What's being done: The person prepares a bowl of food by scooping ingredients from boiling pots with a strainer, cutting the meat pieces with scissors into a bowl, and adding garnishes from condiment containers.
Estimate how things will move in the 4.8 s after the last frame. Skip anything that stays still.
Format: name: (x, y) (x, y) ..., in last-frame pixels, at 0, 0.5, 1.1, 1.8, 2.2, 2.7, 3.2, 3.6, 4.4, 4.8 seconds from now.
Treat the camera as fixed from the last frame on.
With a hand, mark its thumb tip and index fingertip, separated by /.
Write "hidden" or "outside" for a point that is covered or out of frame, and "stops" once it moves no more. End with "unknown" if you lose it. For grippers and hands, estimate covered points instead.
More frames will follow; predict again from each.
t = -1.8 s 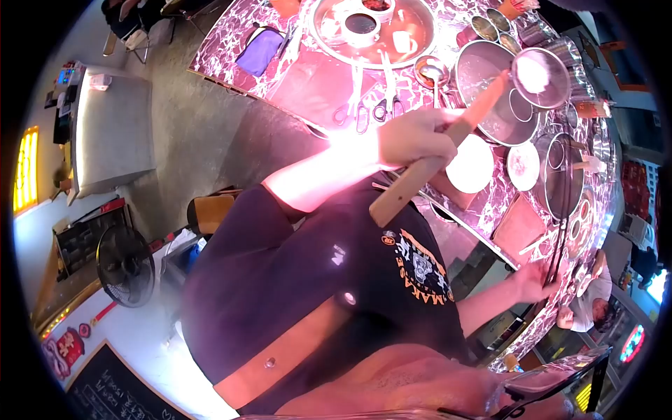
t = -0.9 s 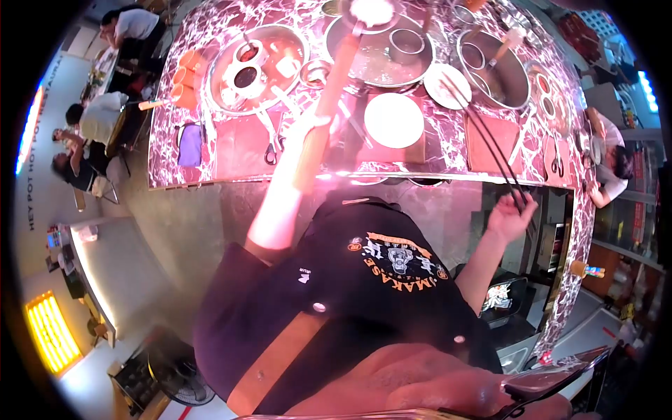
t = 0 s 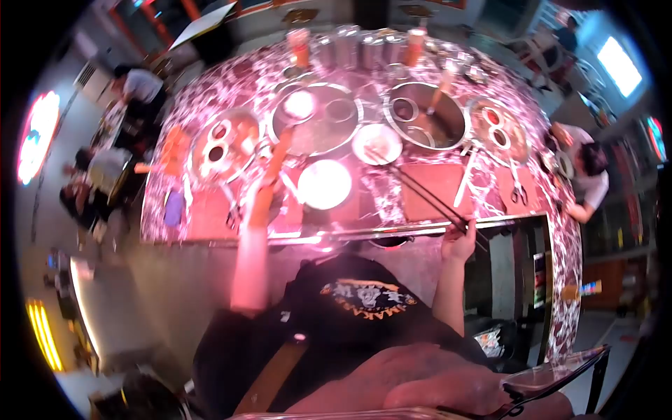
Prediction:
wooden-handled noodle strainer: (284, 145) (277, 142) (234, 139) (288, 188) (295, 184) (359, 310) hidden hidden hidden hidden
long black chopsticks: (422, 192) (404, 179) (391, 179) (361, 202) (324, 218) (348, 403) outside hidden hidden hidden
white bowl: (324, 184) (324, 184) (324, 184) (324, 184) (324, 184) (324, 184) (324, 184) (324, 184) (291, 192) (209, 202)
left hand: (272, 177)/(273, 187) (269, 157)/(273, 159) (217, 170)/(229, 166) (250, 244)/(260, 222) (260, 237)/(263, 219) (292, 316)/(315, 307) outside (248, 237)/(250, 238) (208, 226)/(211, 223) (196, 213)/(201, 210)
right hand: (476, 221)/(468, 217) (461, 207)/(451, 205) (444, 217)/(433, 212) (401, 211)/(393, 211) (341, 220)/(340, 219) (347, 402)/(351, 401) outside (371, 396)/(381, 393) (300, 203)/(302, 201) (219, 206)/(218, 198)

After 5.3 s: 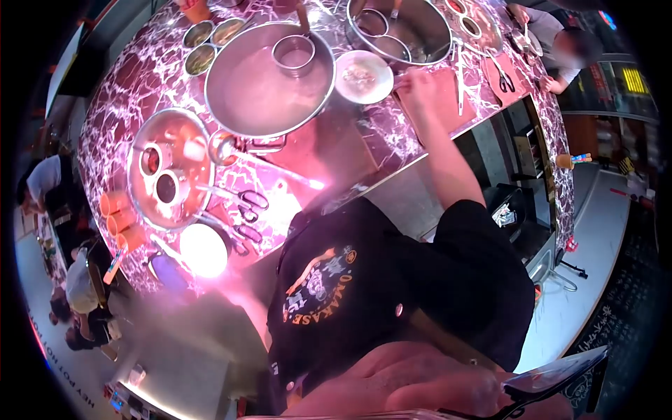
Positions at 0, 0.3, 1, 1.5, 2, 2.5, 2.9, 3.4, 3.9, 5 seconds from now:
black-handled kitchen scissors: (231, 231) (231, 231) (231, 231) (231, 231) (235, 229) (183, 212) (135, 213) (148, 198) (142, 201) (156, 207)
left hand: (216, 288)/(220, 275) (241, 317)/(244, 308) (243, 220)/(245, 214) (207, 252)/(203, 245) (191, 267)/(192, 260) (191, 267)/(191, 259) (190, 278)/(190, 270) (191, 287)/(191, 281) (153, 258)/(154, 253) (139, 229)/(142, 231)
right hand: (411, 70)/(405, 73) (474, 78)/(477, 79) (461, 77)/(456, 84) (242, 233)/(245, 230) (240, 246)/(243, 230) (187, 222)/(180, 208) (137, 217)/(134, 209) (148, 203)/(146, 200) (144, 206)/(141, 198) (157, 200)/(154, 201)

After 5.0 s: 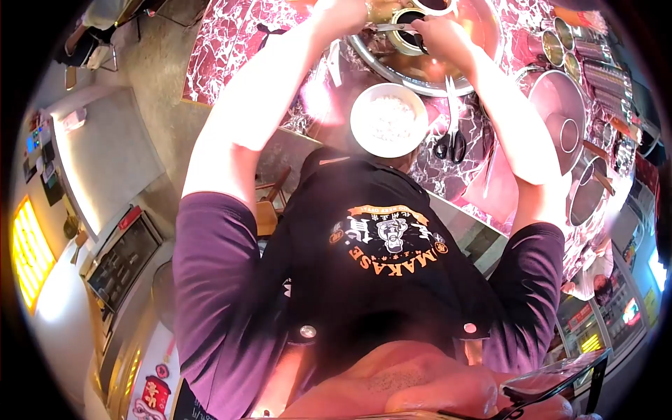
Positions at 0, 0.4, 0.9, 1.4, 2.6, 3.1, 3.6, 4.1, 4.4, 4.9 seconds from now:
black-handled kitchen scissors: (399, 27) (444, 58) (469, 170) (514, 183) (510, 193) stops
black-handled kitchen scissors: (453, 126) (453, 126) (453, 126) (453, 126) (423, 167) (430, 164) (438, 162) (475, 161) (462, 95) (456, 90)
metal fork: hidden hidden (345, 113) (347, 127) (359, 137) (361, 132) (363, 126) (365, 128) (347, 104) (354, 80)
piece of cooked meat: hidden (383, 49) (385, 142) (394, 142) hidden hidden (398, 128) (394, 126) stops
left hand: (365, 12)/(354, 16) (395, 23)/(406, 8) (320, 121)/(324, 114) (329, 137)/(333, 132) (341, 142)/(349, 137) (341, 138)/(346, 133) (333, 127)/(336, 124) (337, 131)/(342, 128) (318, 116)/(325, 110) (327, 94)/(330, 88)
right hand: (428, 37)/(416, 27) (478, 87)/(467, 56) (472, 201)/(486, 178) (511, 208)/(526, 198) (439, 197)/(446, 171) (443, 197)/(449, 173) (447, 196)/(456, 172) (488, 197)/(494, 170) (479, 118)/(481, 99) (471, 112)/(471, 95)

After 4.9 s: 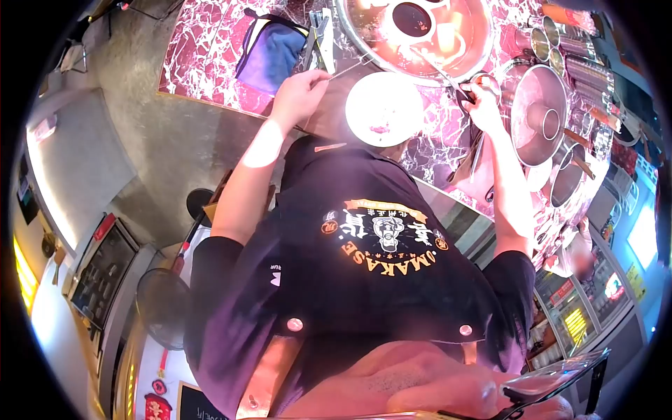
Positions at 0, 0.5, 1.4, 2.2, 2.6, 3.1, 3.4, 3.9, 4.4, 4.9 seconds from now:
black-handled kitchen scissors: (448, 81) (434, 72) (461, 96) (433, 78) (446, 89) (446, 89) (456, 134) (435, 76) (445, 86) (458, 89)
metal fork: (350, 68) (367, 66) (397, 63) (389, 60) (385, 59) hidden hidden hidden (379, 58) (369, 57)
left hand: (325, 82)/(327, 76) (377, 49)/(374, 48) (378, 66)/(379, 63) (377, 54)/(377, 53) (369, 50)/(368, 47) (376, 59)/(379, 57) (354, 101)/(355, 97) (363, 47)/(363, 46) (366, 55)/(367, 52) (354, 58)/(355, 55)
right hand: (462, 102)/(462, 86) (446, 93)/(453, 75) (473, 125)/(478, 104) (449, 95)/(451, 80) (461, 107)/(465, 87) (461, 109)/(461, 90) (471, 164)/(472, 140) (448, 90)/(453, 76) (458, 105)/(458, 86) (467, 110)/(473, 93)

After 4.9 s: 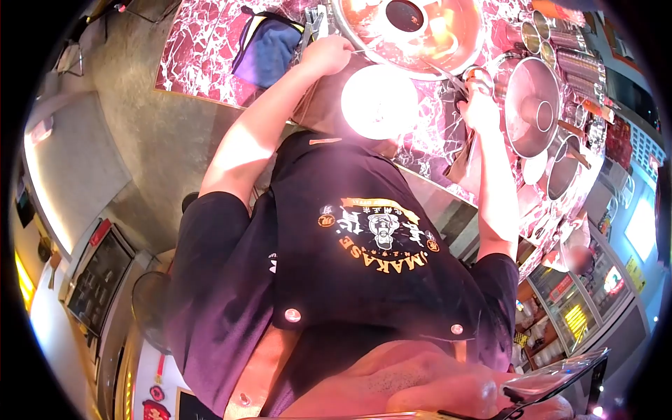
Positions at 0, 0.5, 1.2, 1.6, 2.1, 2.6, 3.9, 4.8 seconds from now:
black-handled kitchen scissors: (452, 80) (404, 54) (435, 64) (417, 55) (440, 74) (439, 75) (430, 82) (409, 139)
metal fork: (363, 51) (364, 48) (366, 44) (352, 47) (380, 57) (387, 53) (385, 52) (354, 112)
left hand: (349, 52)/(350, 50) (341, 30)/(343, 30) (345, 45)/(347, 44) (333, 51)/(335, 48) (365, 58)/(368, 57) (369, 55)/(371, 53) (366, 57)/(369, 56) (324, 122)/(332, 114)
right hand: (461, 102)/(467, 85) (415, 73)/(422, 57) (454, 85)/(454, 59) (435, 64)/(433, 53) (453, 94)/(452, 80) (453, 99)/(456, 81) (444, 104)/(445, 86) (427, 170)/(420, 148)

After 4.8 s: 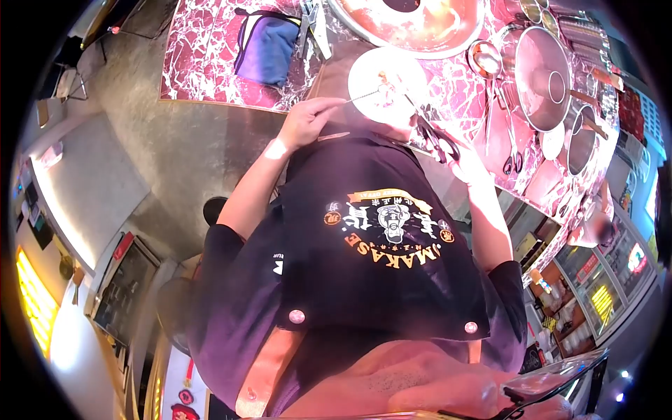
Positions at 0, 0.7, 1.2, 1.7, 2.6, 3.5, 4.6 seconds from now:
metal fork: (362, 97) (337, 100) (361, 105) (363, 94) (363, 94) (353, 92) (361, 98)
left hand: (333, 110)/(340, 101) (307, 110)/(315, 103) (327, 105)/(337, 102) (330, 86)/(340, 85) (328, 85)/(339, 83) (327, 101)/(331, 96) (336, 108)/(339, 102)
right hand: (443, 149)/(434, 127) (435, 138)/(423, 126) (451, 144)/(440, 130) (445, 137)/(437, 122) (451, 142)/(442, 124) (429, 143)/(431, 131) (442, 164)/(451, 137)

